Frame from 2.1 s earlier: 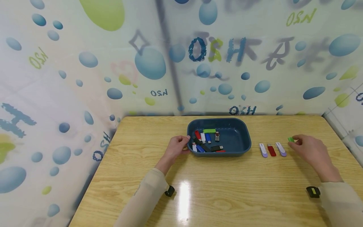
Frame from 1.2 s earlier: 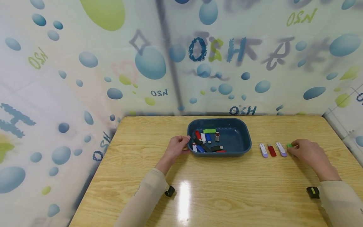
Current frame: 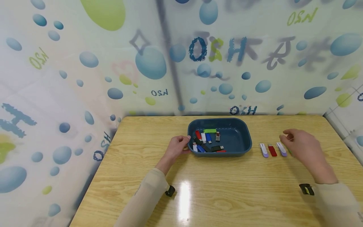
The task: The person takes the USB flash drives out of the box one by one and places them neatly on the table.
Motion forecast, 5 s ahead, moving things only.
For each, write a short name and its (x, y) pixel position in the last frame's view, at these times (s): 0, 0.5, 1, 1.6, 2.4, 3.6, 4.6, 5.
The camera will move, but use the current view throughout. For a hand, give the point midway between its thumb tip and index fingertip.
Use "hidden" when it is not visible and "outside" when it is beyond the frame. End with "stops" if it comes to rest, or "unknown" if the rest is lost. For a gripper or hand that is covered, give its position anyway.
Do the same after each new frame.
black USB flash drive: (217, 148) (217, 148) (217, 148) (217, 148) (214, 147) hidden (225, 138) (225, 138)
right hand: (280, 136) (258, 133) (237, 134) (219, 139) (211, 150) (223, 142) stops

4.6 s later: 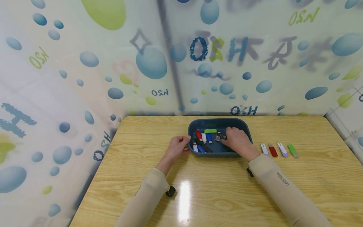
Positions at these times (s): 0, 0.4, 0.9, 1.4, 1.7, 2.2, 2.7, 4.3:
black USB flash drive: (225, 138) (225, 138) (227, 134) (240, 130) (253, 131) (271, 131) (289, 134) hidden
right hand: (222, 140) (222, 142) (224, 137) (235, 133) (246, 132) (265, 133) (285, 137) unknown

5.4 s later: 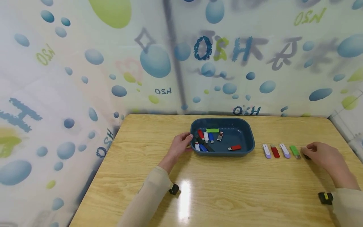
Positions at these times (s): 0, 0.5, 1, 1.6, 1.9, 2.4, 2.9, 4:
red USB flash drive: (235, 148) (235, 148) (235, 148) (235, 148) (235, 148) (233, 148) (232, 149) (233, 138)
right hand: (306, 149) (288, 140) (250, 139) (230, 141) (228, 144) (227, 147) (227, 149) (226, 140)

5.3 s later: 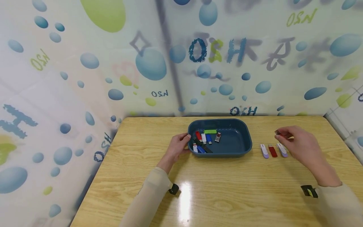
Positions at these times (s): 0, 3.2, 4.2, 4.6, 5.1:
red USB flash drive: (279, 134) hidden (313, 154) stops

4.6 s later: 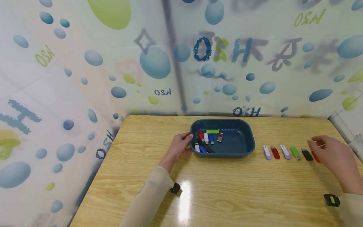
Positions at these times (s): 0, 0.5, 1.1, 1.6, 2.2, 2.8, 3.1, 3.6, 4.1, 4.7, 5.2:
small silver and dark red USB flash drive: (220, 137) (220, 137) (220, 137) (220, 137) (220, 137) (220, 136) (220, 135) (221, 134) (223, 131) (234, 131) (251, 135)
right hand: (311, 142) (292, 136) (255, 134) (231, 134) (219, 134) (216, 140) (218, 139) (219, 139) (220, 133) (230, 134) (246, 138)

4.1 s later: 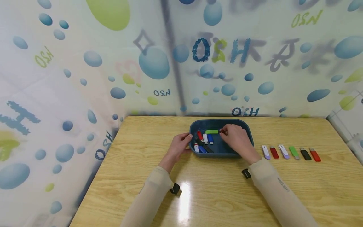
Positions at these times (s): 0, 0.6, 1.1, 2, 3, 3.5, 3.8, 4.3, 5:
small silver and dark red USB flash drive: (222, 131) (233, 131) (250, 135) (270, 150) (271, 165) (271, 167) (271, 167) (272, 170) (272, 170)
right hand: (219, 133) (229, 134) (245, 138) (266, 155) (267, 169) (268, 171) (268, 170) (265, 153) (231, 144)

